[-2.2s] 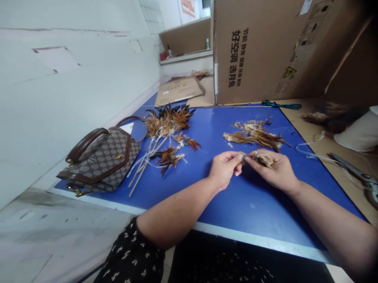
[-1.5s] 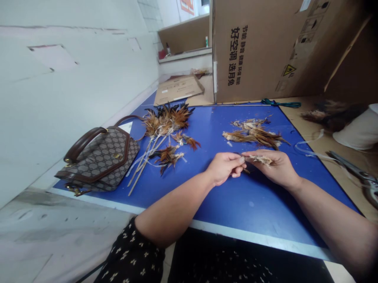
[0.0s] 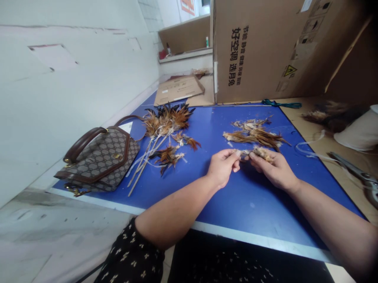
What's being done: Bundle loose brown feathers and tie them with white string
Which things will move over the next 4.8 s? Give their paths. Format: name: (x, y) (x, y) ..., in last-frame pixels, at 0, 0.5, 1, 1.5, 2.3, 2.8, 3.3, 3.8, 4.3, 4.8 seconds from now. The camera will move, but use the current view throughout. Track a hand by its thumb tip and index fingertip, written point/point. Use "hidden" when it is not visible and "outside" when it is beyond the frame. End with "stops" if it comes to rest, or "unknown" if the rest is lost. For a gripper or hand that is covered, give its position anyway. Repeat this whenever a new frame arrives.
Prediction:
thick bunch of brown feathers: (263, 155) (262, 153) (263, 154) (258, 156) (259, 159) (272, 146) (263, 154) (261, 160) (260, 160) (262, 157)
small bunch of brown feathers: (239, 156) (240, 155) (235, 152) (240, 156) (243, 158) (243, 164) (249, 176) (249, 184) (247, 174) (244, 179)
left hand: (244, 150)/(240, 156) (246, 152)/(243, 156) (240, 147)/(238, 150) (244, 152)/(244, 155) (248, 155)/(247, 156) (243, 149)/(242, 152) (252, 160)/(249, 169) (256, 171)/(252, 175) (248, 156)/(244, 162) (251, 161)/(248, 166)
right hand: (250, 155)/(252, 162) (248, 153)/(254, 161) (249, 154)/(250, 160) (247, 158)/(251, 164) (246, 162)/(244, 163) (258, 146)/(256, 146) (248, 160)/(246, 159) (249, 164)/(246, 167) (248, 160)/(242, 156) (247, 162)/(247, 163)

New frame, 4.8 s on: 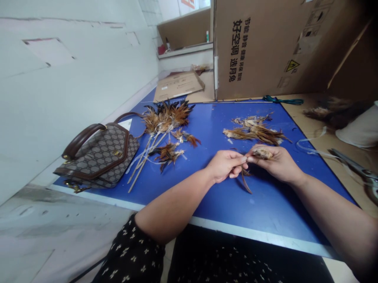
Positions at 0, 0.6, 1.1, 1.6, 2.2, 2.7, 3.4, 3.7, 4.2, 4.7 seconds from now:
thick bunch of brown feathers: (263, 154) (281, 140) (262, 152) (263, 145) (258, 147) (254, 149) (255, 149) (255, 151) (255, 150) hidden
small bunch of brown feathers: (244, 175) (236, 155) (240, 165) (233, 161) (236, 162) (236, 158) (235, 156) (237, 158) (232, 154) (235, 152)
left hand: (251, 158)/(248, 163) (239, 152)/(241, 153) (246, 156)/(252, 155) (239, 147)/(239, 152) (246, 149)/(243, 153) (243, 146)/(237, 149) (241, 147)/(241, 157) (244, 149)/(245, 152) (238, 143)/(237, 144) (235, 143)/(236, 145)
right hand: (248, 159)/(247, 159) (266, 138)/(270, 141) (248, 154)/(251, 156) (256, 144)/(255, 151) (249, 149)/(251, 156) (246, 151)/(248, 157) stops

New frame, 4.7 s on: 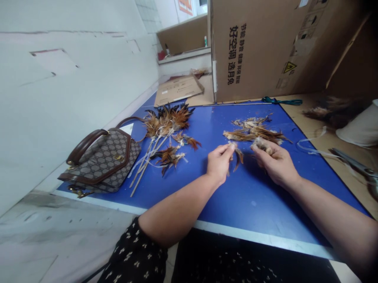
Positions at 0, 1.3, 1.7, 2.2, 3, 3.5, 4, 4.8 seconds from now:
thick bunch of brown feathers: hidden (260, 149) (260, 152) (255, 156) (255, 154) (257, 155) (258, 151) (259, 154)
small bunch of brown feathers: (236, 154) (242, 159) (241, 160) (240, 163) (234, 158) (240, 162) (227, 152) (241, 161)
left hand: (235, 145)/(236, 147) (243, 150)/(244, 150) (243, 150)/(243, 150) (242, 153)/(243, 153) (240, 147)/(239, 153) (247, 153)/(246, 153) (229, 140)/(228, 146) (246, 151)/(246, 156)

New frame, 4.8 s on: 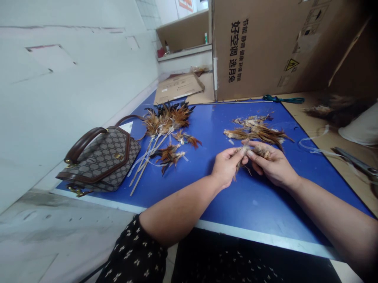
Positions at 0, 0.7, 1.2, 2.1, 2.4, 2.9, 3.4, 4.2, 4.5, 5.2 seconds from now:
thick bunch of brown feathers: (261, 153) (268, 146) (260, 158) (263, 154) (267, 153) (266, 156) (267, 157) (260, 156) (258, 154) (257, 162)
small bunch of brown feathers: (242, 160) (235, 158) (238, 165) (242, 160) (239, 158) (242, 168) (240, 173) (237, 162) (245, 158) (251, 162)
left hand: (248, 150)/(247, 155) (240, 146)/(241, 148) (248, 152)/(246, 156) (247, 150)/(249, 148) (243, 149)/(244, 150) (252, 154)/(248, 163) (257, 163)/(249, 169) (246, 150)/(244, 156) (248, 151)/(251, 153) (258, 160)/(263, 159)
right hand: (248, 154)/(244, 143) (256, 144)/(249, 147) (250, 156)/(245, 153) (247, 152)/(250, 162) (249, 151)/(247, 149) (249, 155)/(245, 151) (253, 160)/(248, 160) (248, 156)/(241, 151) (250, 154)/(249, 160) (249, 163)/(241, 161)

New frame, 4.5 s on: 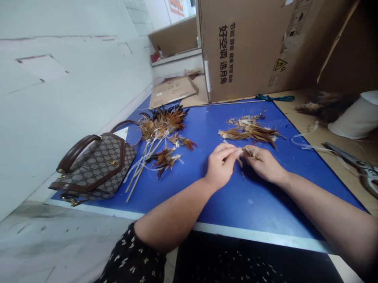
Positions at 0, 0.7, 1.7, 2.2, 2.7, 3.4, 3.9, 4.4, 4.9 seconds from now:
thick bunch of brown feathers: (251, 153) (251, 160) (259, 150) (251, 157) (254, 153) (255, 153) (259, 152) (255, 158) (249, 154)
small bunch of brown feathers: (237, 157) (243, 161) (233, 158) (233, 157) (235, 157) (235, 158) (234, 169) (232, 166) (231, 158)
left hand: (240, 151)/(243, 152) (249, 159)/(255, 158) (235, 146)/(236, 150) (236, 149)/(237, 151) (237, 148)/(238, 149) (240, 149)/(239, 155) (249, 159)/(242, 168) (243, 153)/(238, 164) (237, 148)/(238, 154)
right hand: (243, 154)/(242, 159) (243, 163)/(236, 161) (243, 151)/(244, 149) (237, 162)/(241, 164) (239, 156)/(240, 158) (241, 156)/(236, 149) (244, 157)/(243, 157) (242, 158)/(236, 151) (251, 144)/(243, 148)

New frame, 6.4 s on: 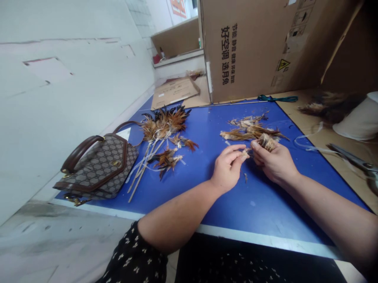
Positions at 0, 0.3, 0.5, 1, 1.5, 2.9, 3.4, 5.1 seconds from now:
thick bunch of brown feathers: (266, 143) (259, 147) (257, 149) (259, 146) (256, 149) (257, 149) (253, 152) (255, 149)
small bunch of brown feathers: (243, 157) (244, 157) (244, 159) (241, 160) (243, 164) (234, 154) (237, 160) hidden
left hand: (245, 155)/(252, 157) (247, 155)/(254, 157) (244, 154)/(250, 158) (243, 153)/(250, 157) (246, 155)/(251, 158) (237, 150)/(240, 151) (241, 152)/(245, 151) unknown
right hand: (252, 142)/(257, 147) (246, 149)/(250, 151) (245, 152)/(250, 154) (247, 148)/(251, 153) (244, 152)/(249, 158) (246, 151)/(247, 153) (243, 157)/(247, 159) (245, 150)/(253, 158)

